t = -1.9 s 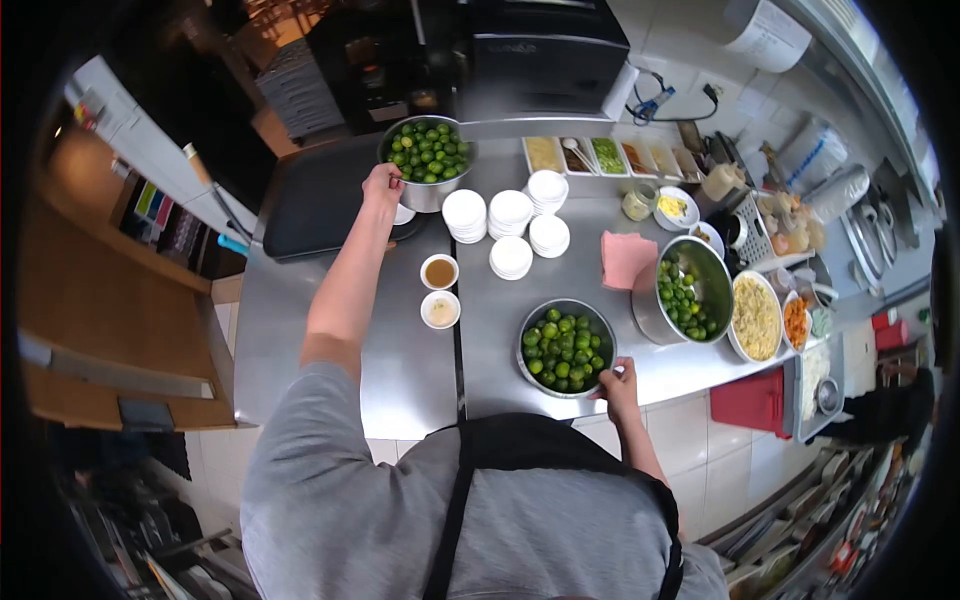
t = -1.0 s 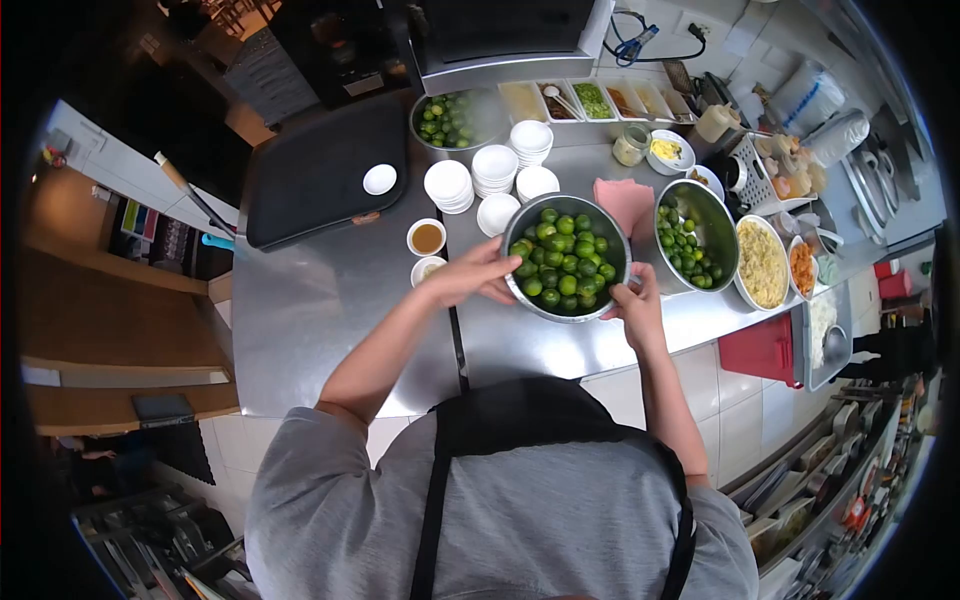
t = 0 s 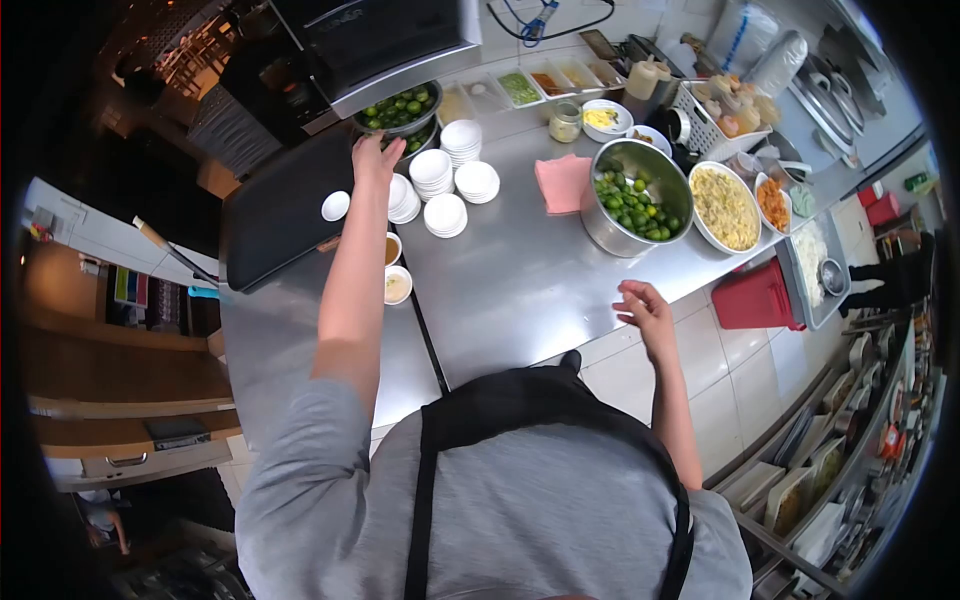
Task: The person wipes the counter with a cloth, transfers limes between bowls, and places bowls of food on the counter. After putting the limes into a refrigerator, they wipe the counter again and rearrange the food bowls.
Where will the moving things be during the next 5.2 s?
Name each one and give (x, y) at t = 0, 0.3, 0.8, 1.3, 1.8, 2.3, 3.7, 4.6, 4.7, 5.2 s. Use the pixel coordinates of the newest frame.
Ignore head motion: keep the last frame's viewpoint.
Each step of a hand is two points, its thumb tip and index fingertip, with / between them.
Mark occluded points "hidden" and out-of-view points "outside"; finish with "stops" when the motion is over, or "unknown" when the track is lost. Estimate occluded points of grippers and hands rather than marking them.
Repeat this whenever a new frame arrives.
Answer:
deep steel pot of small limes: (638, 196) (638, 196) (610, 230) (521, 359) (478, 390) (475, 384) (536, 284) stops
pink cloth: (561, 184) (561, 184) (561, 184) (550, 188) (596, 209) (554, 339) (741, 272) (735, 236) (741, 222) (722, 192)
large white bowl of fried rice: (725, 207) (725, 207) (725, 207) (725, 207) (725, 207) (725, 207) (731, 214) (639, 222) (617, 219) (590, 196)
left hand: (384, 127)/(380, 127) (576, 189)/(567, 186) (574, 258)/(563, 259) (512, 431)/(492, 415) (458, 458)/(439, 437) (443, 443)/(428, 423) (724, 233)/(709, 216) (643, 263)/(630, 254) (625, 259)/(612, 250) (633, 244)/(625, 242)
right hand: (629, 289)/(625, 281) (690, 244)/(691, 230) (693, 210)/(685, 205) (534, 204)/(528, 176) (586, 216)/(588, 194) (549, 353)/(547, 326) (772, 246)/(752, 239) (755, 217)/(737, 211) (747, 225)/(740, 208) (720, 193)/(729, 175)

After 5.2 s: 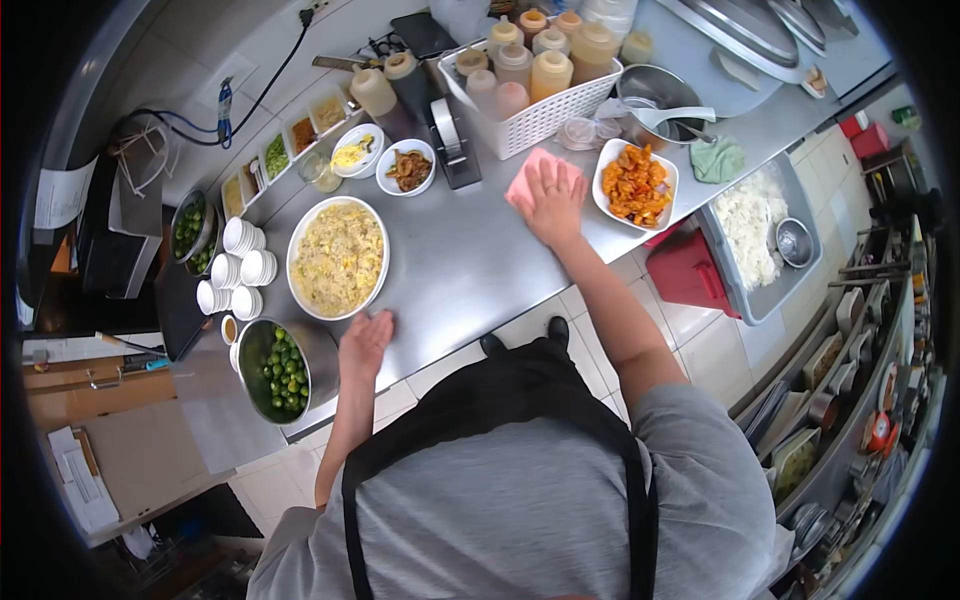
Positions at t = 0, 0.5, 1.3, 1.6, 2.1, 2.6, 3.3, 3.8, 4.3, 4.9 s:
pink cloth: (543, 184) (628, 256) (627, 211) (627, 211) (627, 211) (627, 211) (627, 211) (627, 211) (603, 247) (563, 223)
square white dish of orange chicken: (634, 186) (634, 186) (503, 234) (493, 240) stops
metal utensil: hidden hidden hidden hidden (693, 124) (515, 205) (636, 127) hidden hidden hidden
left hand: (365, 313)/(369, 305) (564, 214)/(564, 208) (474, 271)/(472, 253) (467, 280)/(465, 261) (464, 279)/(463, 260) (460, 281)/(461, 265) (444, 281)/(450, 268) (445, 255)/(431, 243) (574, 229)/(573, 214) (462, 278)/(454, 251)
right hand: (523, 195)/(537, 165) (631, 269)/(626, 244) (687, 124)/(688, 122) (695, 107)/(694, 109) (727, 143)/(715, 126) (556, 213)/(532, 201) (656, 155)/(635, 129) (646, 163)/(637, 153) (612, 214)/(605, 206) (547, 222)/(542, 223)

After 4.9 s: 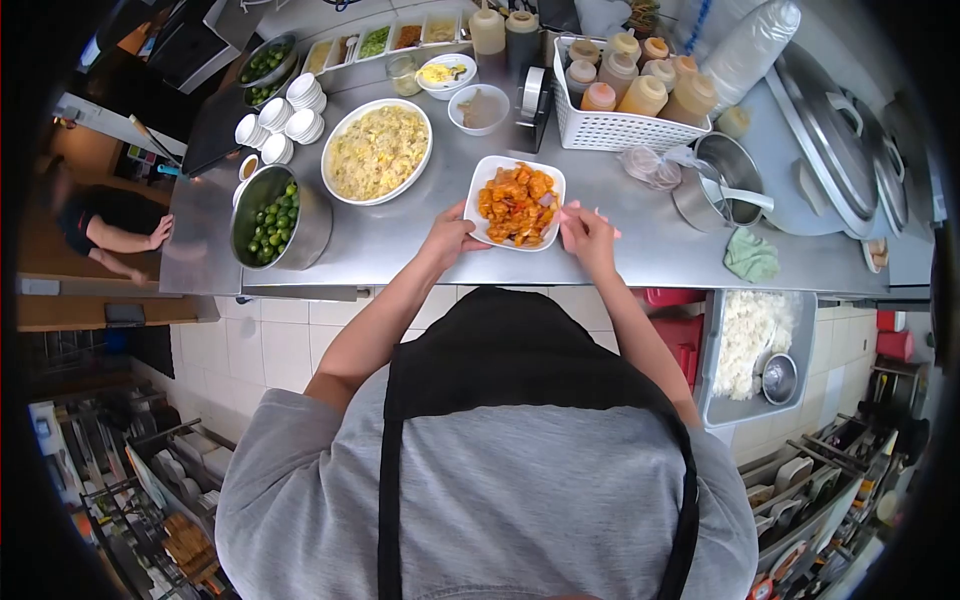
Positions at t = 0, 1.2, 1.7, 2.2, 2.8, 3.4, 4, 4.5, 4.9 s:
pink cloth: (586, 229) (549, 225) stops
square white dish of orange chicken: (514, 204) (465, 185) stops
metal condiment spoon: hidden hidden hidden hidden (402, 24) (405, 24) (430, 32) (439, 75) (462, 176)
left hand: (474, 222)/(480, 198) (423, 212)/(425, 191) (343, 317)/(357, 321) (379, 427)/(380, 429) (357, 378)/(362, 379) (364, 390)/(369, 392) (367, 389)/(369, 391) (329, 337)/(332, 338) (312, 316)/(313, 321)
right hand: (573, 217)/(568, 215) (528, 150)/(524, 135) (404, 42)/(404, 37) (409, 9)/(411, 11) (409, 14)/(412, 17) (412, 13)/(416, 13) (428, 19)/(427, 26) (470, 78)/(462, 77) (491, 188)/(484, 177)

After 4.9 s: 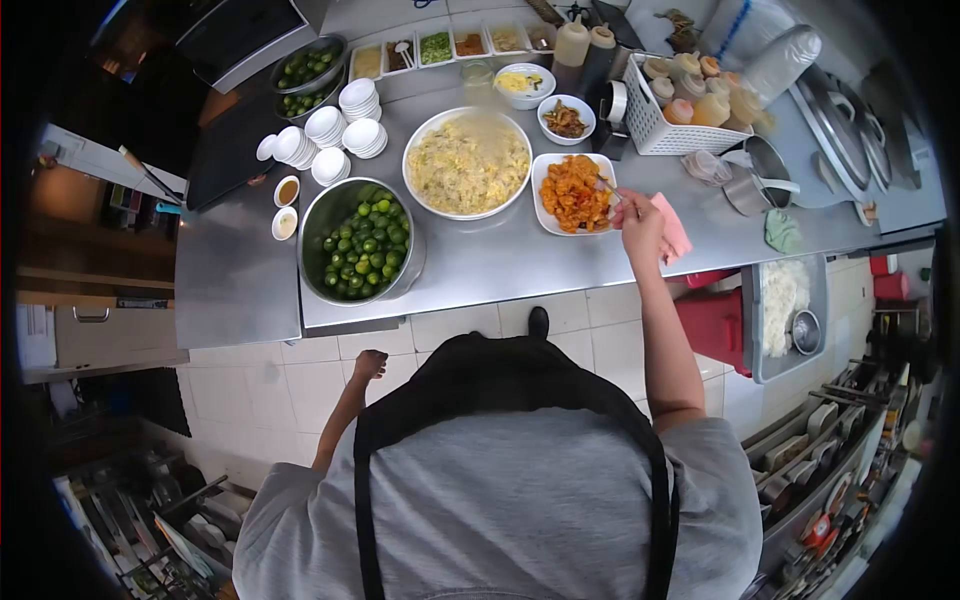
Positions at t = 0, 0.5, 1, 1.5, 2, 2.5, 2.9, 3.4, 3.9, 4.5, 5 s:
deep steel pot of small limes: (358, 243) (358, 243) (358, 243) (358, 243) (358, 242) (502, 352) (707, 465) (744, 482) (777, 503) (827, 459) (857, 425)
metal condiment spoon: (597, 186) (628, 172) (522, 100) hidden hidden hidden hidden hidden hidden hidden hidden
left hand: (384, 350)/(385, 355) (402, 349)/(400, 351) (386, 376)/(390, 375) (316, 330)/(322, 325) (316, 271)/(315, 252) (447, 373)/(454, 344) (697, 457)/(702, 448) (751, 335)/(746, 336) (827, 376)/(818, 378) (839, 356)/(836, 356) (866, 340)/(868, 337)
right hand: (629, 197)/(619, 186) (649, 206)/(645, 193) (557, 108)/(546, 105) (454, 71)/(450, 58) (668, 248)/(668, 240) (659, 393)/(658, 387) (713, 499)/(717, 493) (739, 510)/(740, 510) (767, 521)/(765, 525) (823, 476)/(822, 479) (854, 439)/(854, 442)

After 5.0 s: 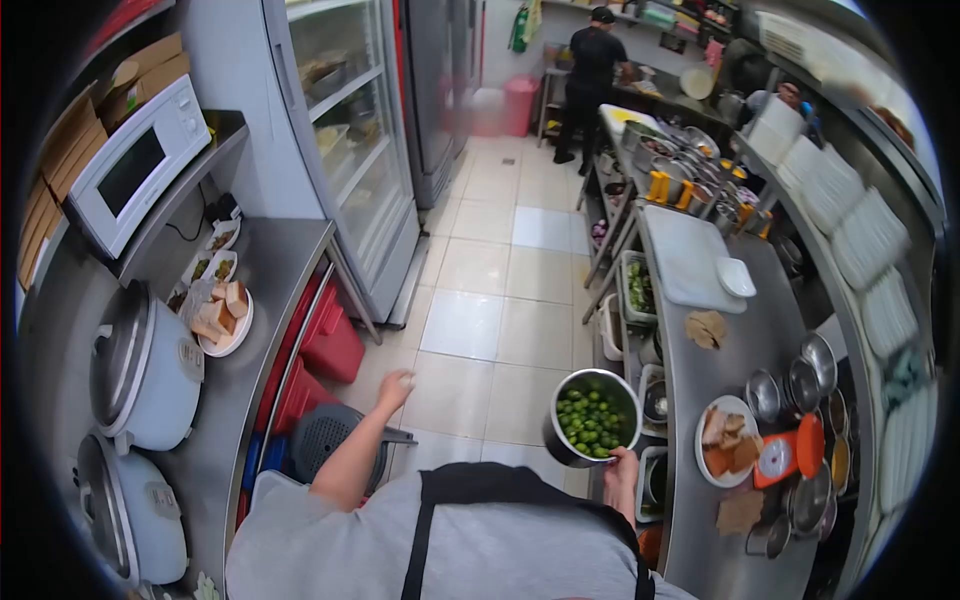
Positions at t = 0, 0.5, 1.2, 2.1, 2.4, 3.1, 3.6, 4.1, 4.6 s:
deep steel pot of small limes: (593, 417) (600, 299) (568, 189) (510, 108) (513, 98) (526, 73) (527, 66) (519, 62) (512, 61)
left hand: (413, 384)/(413, 372) (441, 337)/(436, 340) (429, 226)/(424, 231) (435, 200)/(432, 206) (458, 124)/(455, 128) (478, 96)/(475, 98) (489, 47)/(484, 44) (456, 30)/(450, 30) (452, 31)/(446, 33)
right hand: (613, 446)/(621, 444) (622, 311)/(629, 309) (584, 192)/(586, 192) (521, 105)/(523, 104) (523, 95)/(524, 94) (533, 71)/(535, 70) (533, 64)/(536, 63) (527, 58)/(529, 57) (520, 56)/(521, 55)

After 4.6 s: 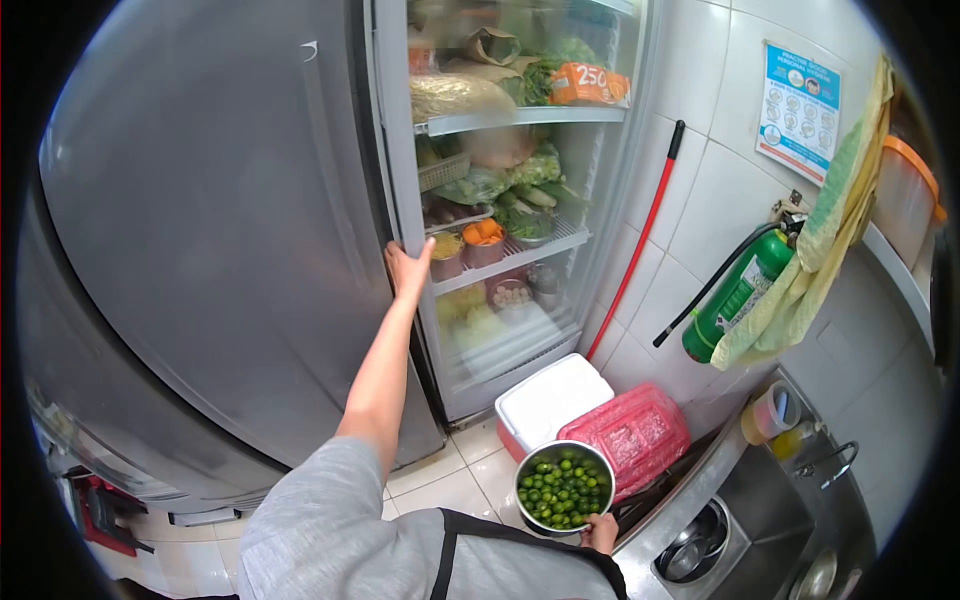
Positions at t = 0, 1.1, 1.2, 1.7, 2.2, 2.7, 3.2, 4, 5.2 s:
deep steel pot of small limes: (564, 487) (492, 429) (491, 420) (460, 404) (484, 350) (479, 335) (474, 335) (480, 367) (533, 222)
glass refrigerator door: (510, 202) (668, 192) stops
steel bowl of green pea pods: (528, 226) (528, 226) (528, 226) (528, 226) (528, 226) (528, 226) (542, 222) (475, 346) (531, 198)
left hand: (432, 242)/(402, 242) (452, 406)/(434, 374) (434, 421)/(419, 402) (417, 430)/(438, 432) (454, 367)/(467, 366) (455, 351)/(465, 351) (454, 352)/(463, 353) (451, 374)/(462, 372) (441, 354)/(451, 356)
right hand: (586, 513)/(595, 513) (525, 445)/(535, 442) (528, 436)/(537, 432) (505, 409)/(508, 400) (524, 341)/(530, 339) (538, 251)/(539, 254) (561, 234)/(562, 240) (504, 375)/(518, 371) (538, 224)/(562, 231)

